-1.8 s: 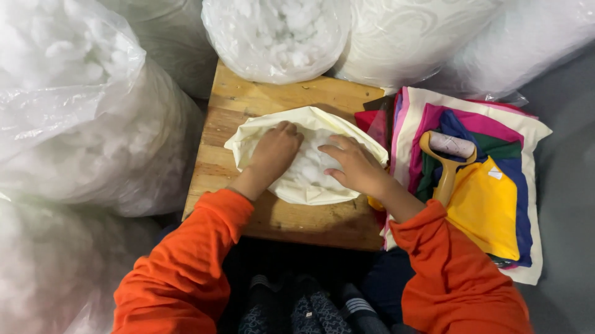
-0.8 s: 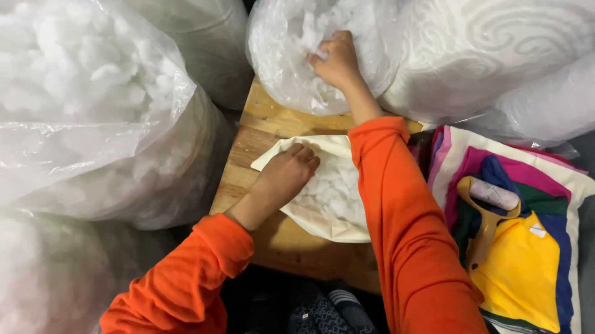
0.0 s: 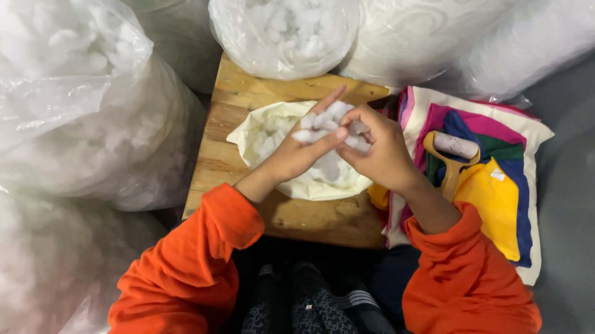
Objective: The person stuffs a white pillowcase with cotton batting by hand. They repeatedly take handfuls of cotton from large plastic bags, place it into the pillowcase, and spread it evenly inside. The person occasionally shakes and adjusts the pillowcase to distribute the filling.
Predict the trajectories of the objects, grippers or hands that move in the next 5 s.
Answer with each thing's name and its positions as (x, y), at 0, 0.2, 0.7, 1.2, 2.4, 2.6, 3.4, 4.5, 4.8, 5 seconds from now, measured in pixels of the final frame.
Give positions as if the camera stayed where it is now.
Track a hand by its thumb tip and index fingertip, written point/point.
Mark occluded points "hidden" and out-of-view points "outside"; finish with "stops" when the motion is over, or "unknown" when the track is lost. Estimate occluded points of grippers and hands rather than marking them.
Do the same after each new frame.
cream-white pillowcase: (302, 150) (302, 150) (302, 150) (302, 150) (302, 150) (302, 150) (302, 150) (302, 150) (311, 157) (313, 160)
handful of white cotton: (333, 127) (337, 141) (334, 141) (322, 137) (320, 141) (316, 135) (323, 154) hidden hidden hidden
left hand: (346, 131)/(343, 85) (340, 151)/(345, 130) (335, 179)/(331, 107) (294, 134)/(299, 119) (284, 134)/(304, 121) (293, 133)/(293, 129) (316, 164)/(318, 143) (294, 147)/(299, 140) (279, 152)/(287, 150) (273, 171)/(280, 151)
right hand: (337, 142)/(341, 127) (335, 154)/(353, 134) (334, 134)/(358, 127) (358, 141)/(349, 138) (343, 148)/(344, 146) (328, 152)/(329, 128) (336, 169)/(336, 164) (341, 149)/(338, 141) (341, 186)/(333, 161) (352, 198)/(342, 156)

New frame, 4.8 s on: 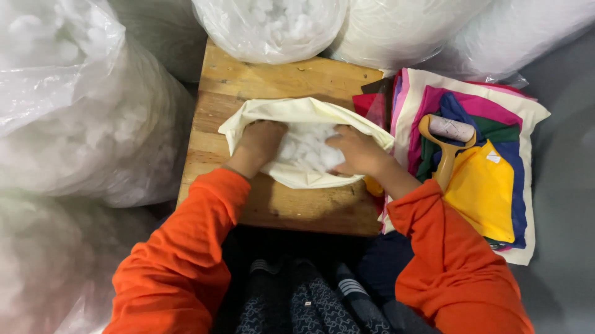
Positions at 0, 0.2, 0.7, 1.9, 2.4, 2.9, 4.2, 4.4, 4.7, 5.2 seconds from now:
handful of white cotton: hidden hidden hidden (279, 28) (311, 7) (325, 145) (308, 131) (303, 133) (302, 127) (300, 124)
left hand: (272, 139)/(280, 136) (267, 159)/(273, 138) (278, 150)/(284, 136) (263, 33)/(270, 36) (300, 16)/(301, 10) (323, 174)/(335, 108) (296, 145)/(311, 127) (282, 138)/(296, 119) (297, 134)/(305, 108) (270, 110)/(275, 99)
right hand: (336, 172)/(328, 146) (347, 183)/(336, 140) (331, 160)/(323, 152) (281, 53)/(278, 33) (302, 24)/(311, 5) (322, 155)/(319, 131) (319, 147)/(318, 129) (329, 135)/(331, 136) (310, 148)/(315, 116) (338, 126)/(338, 128)

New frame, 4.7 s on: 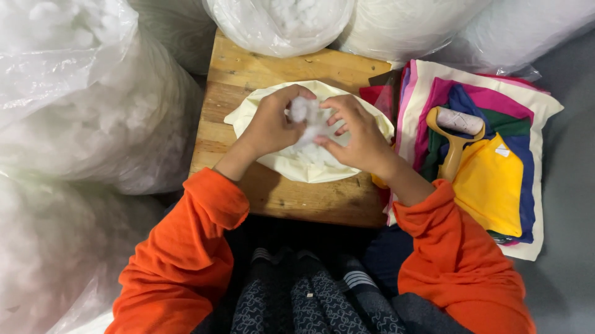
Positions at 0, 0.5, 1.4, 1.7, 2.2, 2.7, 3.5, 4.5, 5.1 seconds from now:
handful of white cotton: (310, 117) (307, 113) (299, 133) (308, 120) (308, 122) (308, 133) hidden hidden hidden
left hand: (304, 124)/(312, 97) (278, 99)/(283, 88) (282, 128)/(293, 111) (294, 137)/(294, 102) (282, 115)/(290, 102) (294, 143)/(301, 124) (293, 135)/(289, 111) (321, 160)/(317, 131) (314, 154)/(326, 114)
right hand: (316, 138)/(323, 105) (345, 117)/(345, 118) (317, 146)/(316, 138) (329, 128)/(330, 118) (339, 113)/(338, 116) (311, 155)/(305, 141) (331, 153)/(332, 129) (339, 150)/(338, 143) (323, 150)/(324, 145)

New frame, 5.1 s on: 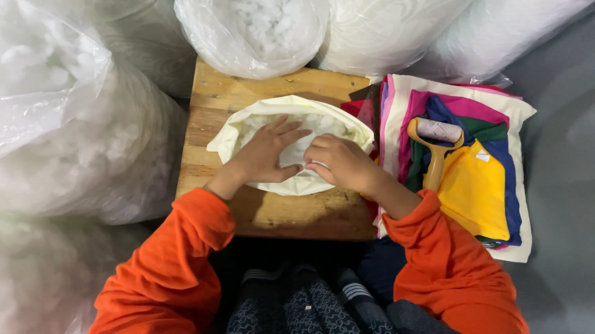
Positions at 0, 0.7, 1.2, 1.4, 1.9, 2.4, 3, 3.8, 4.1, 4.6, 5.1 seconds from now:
cream-white pillowcase: (293, 145) (297, 142) (299, 141) (299, 131) (298, 120) (294, 133) (301, 125) (292, 142) stops
small clear plastic bag of cotton: (252, 26) (252, 26) (252, 26) (252, 26) (252, 26) (252, 26) (252, 26) (252, 26) (252, 26) (252, 26) (243, 11)
left hand: (299, 172)/(308, 132) (242, 119)/(228, 115) (254, 111)/(248, 114) (233, 98)/(237, 90) (215, 108)/(218, 84) (233, 109)/(233, 98) (218, 130)/(240, 95) (286, 141)/(293, 135) (272, 154)/(281, 116) (270, 37)/outside (249, 70)/(215, 5)
right hand: (308, 167)/(309, 162) (372, 115)/(370, 117) (354, 118)/(352, 116) (365, 108)/(364, 103) (375, 117)/(380, 93) (351, 116)/(348, 100) (364, 161)/(375, 159) (324, 148)/(316, 122) (330, 178)/(314, 133) (289, 22)/(283, 4) (269, 53)/outside

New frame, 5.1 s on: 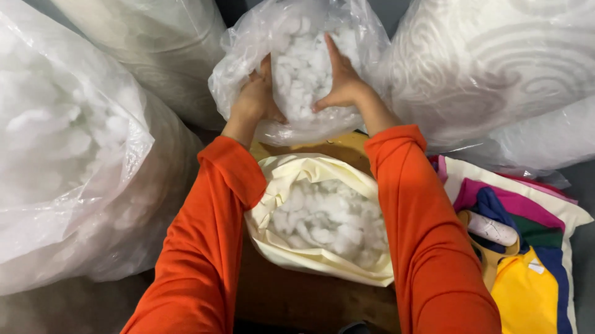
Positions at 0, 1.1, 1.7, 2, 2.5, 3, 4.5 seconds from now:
small clear plastic bag of cotton: (297, 71) (309, 89) (302, 89) stops
handful of white cotton: hidden hidden (340, 129) (370, 116) (383, 105) (410, 138) (368, 234)
left hand: (286, 124)/(264, 53) (273, 57)/(259, 31) (314, 136)/(324, 113) (311, 126)/(322, 105) (315, 133)/(309, 110) (327, 91)/(325, 96) (350, 277)/(364, 208)
right hand: (313, 113)/(328, 34) (330, 135)/(316, 120) (339, 143)/(333, 124) (357, 124)/(353, 117) (352, 102)/(360, 100) (393, 123)/(403, 120) (365, 236)/(378, 222)

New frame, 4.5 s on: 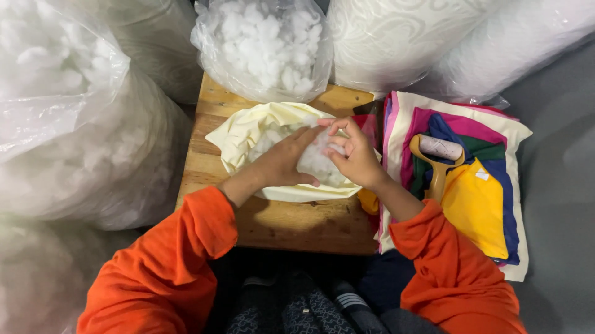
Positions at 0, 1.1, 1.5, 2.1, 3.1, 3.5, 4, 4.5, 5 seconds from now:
cream-white pillowcase: (293, 152) (293, 152) (293, 152) (295, 152) (294, 151) (297, 151) (298, 151) (299, 140) (314, 146)
handful of white cotton: (327, 148) (308, 154) (309, 155) (301, 152) hidden hidden hidden hidden hidden
left hand: (317, 187)/(322, 129) (289, 160)/(299, 133) (292, 159)/(302, 135) (277, 146)/(276, 134) (277, 153)/(286, 144) (234, 128)/(226, 123) (235, 128)/(240, 140) (231, 115)/(235, 120) (243, 145)/(244, 114)
right hand: (326, 152)/(332, 135) (299, 166)/(300, 139) (315, 148)/(312, 147) (322, 160)/(319, 148) (319, 169)/(307, 154) (365, 144)/(360, 142) (352, 160)/(348, 160) (375, 151)/(376, 141) (415, 133)/(421, 129)

